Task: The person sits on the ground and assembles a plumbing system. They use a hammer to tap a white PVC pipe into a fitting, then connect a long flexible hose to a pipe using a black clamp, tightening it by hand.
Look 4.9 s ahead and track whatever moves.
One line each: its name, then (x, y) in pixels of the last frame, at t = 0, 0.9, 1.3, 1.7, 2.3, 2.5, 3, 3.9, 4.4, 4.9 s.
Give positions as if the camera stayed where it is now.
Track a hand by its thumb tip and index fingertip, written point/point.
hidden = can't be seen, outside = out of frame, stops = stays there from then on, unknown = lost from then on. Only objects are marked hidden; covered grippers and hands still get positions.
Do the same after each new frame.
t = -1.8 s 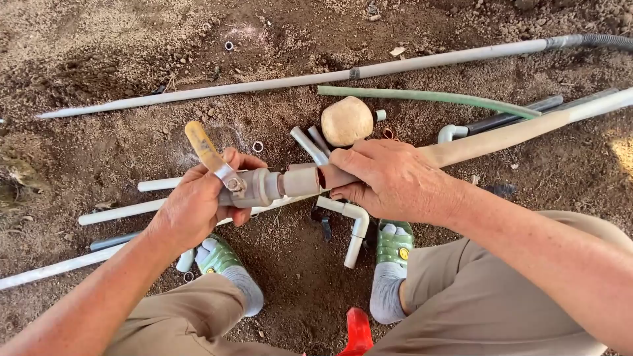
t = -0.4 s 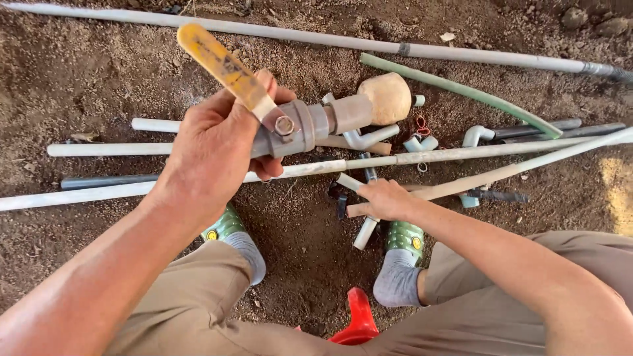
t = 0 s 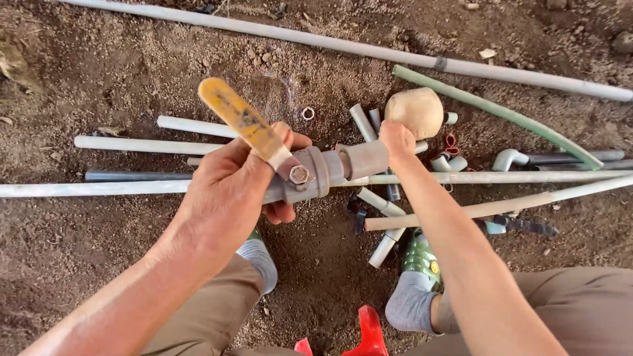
ball valve with yellow handle: (307, 173) (296, 146) (287, 150) (280, 146) (261, 139) (269, 148) (261, 151) (253, 155) (254, 145) (299, 144)
white pipe with tan hose end: (529, 202) (529, 202) (529, 202) (529, 202) (529, 202) (529, 202) (548, 209) (551, 208) (526, 183) (491, 179)
short gray pipe piece: (377, 121) (477, 159) (488, 208) (454, 181) (393, 141) (379, 143) stops
long white pipe with red-marked end: (361, 180) (361, 180) (361, 180) (361, 180) (361, 180) (361, 180) (361, 180) (361, 180) (361, 180) (303, 193)
left hand: (284, 137)/(311, 152) (309, 116)/(337, 146) (317, 130)/(344, 160) (303, 123)/(324, 155) (275, 108)/(305, 139) (289, 111)/(307, 149) (297, 116)/(311, 142) (286, 126)/(305, 148) (255, 138)/(277, 151) (259, 151)/(286, 142)
right hand: (391, 130)/(384, 139) (499, 188)/(482, 159) (507, 242)/(530, 193) (462, 200)/(463, 202) (420, 158)/(417, 143) (432, 174)/(434, 184) (440, 230)/(436, 232) (413, 217)/(423, 211) (389, 197)/(403, 204) (338, 193)/(334, 174)

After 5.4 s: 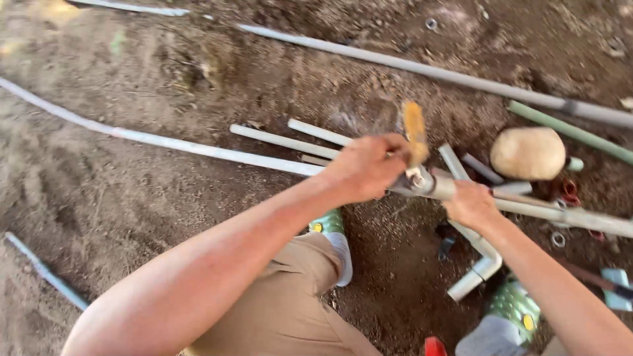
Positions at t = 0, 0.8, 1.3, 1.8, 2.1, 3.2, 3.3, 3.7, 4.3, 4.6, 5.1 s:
ball valve with yellow handle: (417, 180) (381, 206) stops
long white pipe with red-marked end: (445, 189) (496, 164) (626, 207) outside outside (588, 205) (594, 204) outside (616, 219) (616, 221) (623, 213)
long pink and tan flexible hose: (40, 102) outside hidden hidden hidden (182, 122) (163, 125) (148, 134) (173, 133) (178, 134) (182, 126)
black rubber tie strip: hidden hidden hidden hidden hidden (114, 108) (118, 111) (127, 121) (153, 125) (157, 126) (162, 120)
left hand: (405, 156)/(409, 168) (420, 171)/(437, 131) (349, 172)/(347, 144) (441, 210)/(438, 187) (469, 220)/(487, 173) (407, 183)/(423, 146) (360, 170)/(377, 129) (334, 165)/(323, 151) (397, 183)/(379, 171) (407, 190)/(383, 170) (392, 158)/(384, 156)
right hand: (447, 201)/(451, 193) (627, 208)/(619, 180) outside (571, 254)/(577, 231) (631, 241)/(618, 233) (594, 232)/(595, 224) (618, 237)/(615, 227) outside (591, 245)/(584, 215) (598, 232)/(607, 235) (608, 222)/(616, 234)

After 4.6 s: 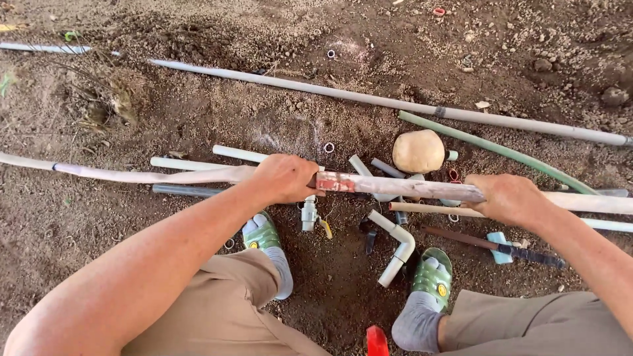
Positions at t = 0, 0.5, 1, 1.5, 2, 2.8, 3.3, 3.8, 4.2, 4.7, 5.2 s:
long white pipe with red-marked end: (470, 193) (469, 186) (474, 183) (474, 180) (495, 182) (508, 200) (505, 195) (510, 193) (528, 194) (522, 193) (524, 196)
long pink and tan flexible hose: (77, 170) (81, 161) (82, 164) (84, 171) (84, 152) (109, 160) (126, 166) stops
left hand: (326, 196)/(304, 182) (308, 170)/(301, 168) (316, 179)/(302, 175) (303, 166)/(299, 169) (291, 188)/(279, 175) (290, 185)/(285, 170) (348, 199)/(352, 165) (381, 193)/(378, 174) (378, 178)/(377, 175) (366, 166)/(384, 175) (360, 181)/(386, 175)
right hand: (471, 205)/(476, 206) (474, 196)/(480, 204) (478, 199)/(480, 202) (485, 187)/(482, 199) (501, 198)/(506, 199) (522, 227)/(530, 218) (517, 218)/(521, 209) (519, 217)/(529, 212) (519, 216)/(527, 214) stops

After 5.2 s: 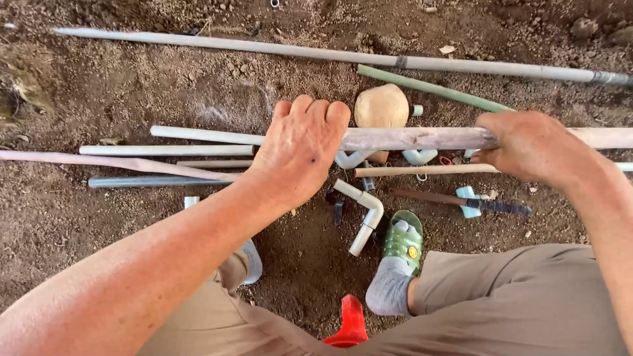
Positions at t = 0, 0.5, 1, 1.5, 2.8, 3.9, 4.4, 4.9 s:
long white pipe with red-marked end: (480, 138) (479, 132) (477, 125) (492, 122) (455, 163) (465, 156) stops
long pink and tan flexible hose: (40, 156) (40, 156) (40, 156) (40, 156) (40, 156) outside (6, 140) (97, 154)
left hand: (307, 141)/(334, 131) (302, 135)/(336, 128) (295, 155)/(281, 115) (297, 130)/(302, 132) (278, 161)/(278, 128) (281, 178)/(282, 163) (256, 163)/(253, 112) (296, 144)/(300, 136)
right hand: (485, 162)/(489, 163) (481, 156)/(491, 158) (481, 132)/(483, 133) (472, 131)/(480, 133) (431, 186)/(434, 174) (311, 151)/(319, 137) unknown

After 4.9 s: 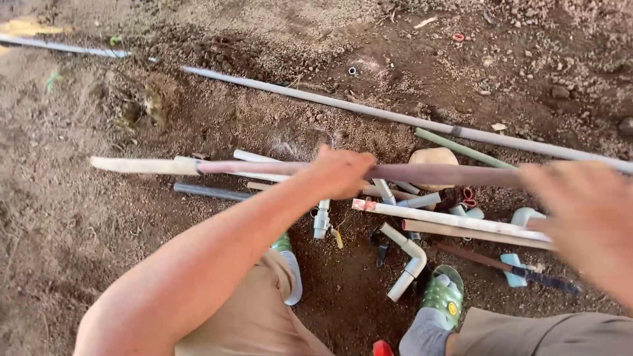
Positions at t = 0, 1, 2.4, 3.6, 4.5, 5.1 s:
long pink and tan flexible hose: (237, 166) (373, 141) (456, 118) (449, 124) (465, 125) (464, 127)
black rubber tie strip: hidden hidden (442, 111) (443, 118) (455, 119) (451, 121)
left hand: (364, 185)/(367, 179) (356, 162)/(352, 143) (427, 127)/(426, 137) (438, 134)/(433, 136) (450, 136)/(445, 137) (436, 143)/(435, 140)
right hand: (512, 223)/(509, 170) outside (466, 130)/(466, 123) (457, 130)/(460, 101) (457, 138)/(466, 107) (462, 141)/(467, 107)

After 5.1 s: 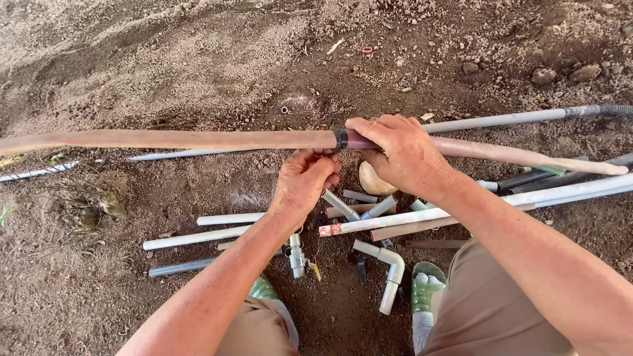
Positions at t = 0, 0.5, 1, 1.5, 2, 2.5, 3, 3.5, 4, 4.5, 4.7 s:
long pink and tan flexible hose: (355, 139) (361, 142) (368, 142) (363, 143) (360, 159) (360, 173) (349, 177) (349, 177) (351, 179) (354, 183) (351, 194)
black rubber tie strip: (340, 139) (345, 143) (349, 147) (346, 145) (350, 158) (342, 168) (327, 165) (328, 162) (317, 195) (310, 215) (310, 215)
left hand: (335, 161)/(335, 158) (335, 158)/(339, 153) (334, 170)/(335, 169) (349, 171)/(347, 166) (333, 167)/(333, 162) (331, 153)/(323, 149) (325, 151)/(319, 151) (322, 159)/(322, 157) (338, 160)/(336, 165) (293, 192)/(290, 193) (295, 195)/(297, 199)
right hand: (358, 152)/(347, 125) (358, 157)/(360, 140) (365, 161)/(363, 144) (358, 160)/(358, 139) (357, 171)/(356, 170) (364, 194)/(362, 173) (353, 195)/(349, 172) (346, 186)/(351, 196) (348, 173)/(352, 196) (351, 175)/(368, 202) (350, 188)/(369, 211)

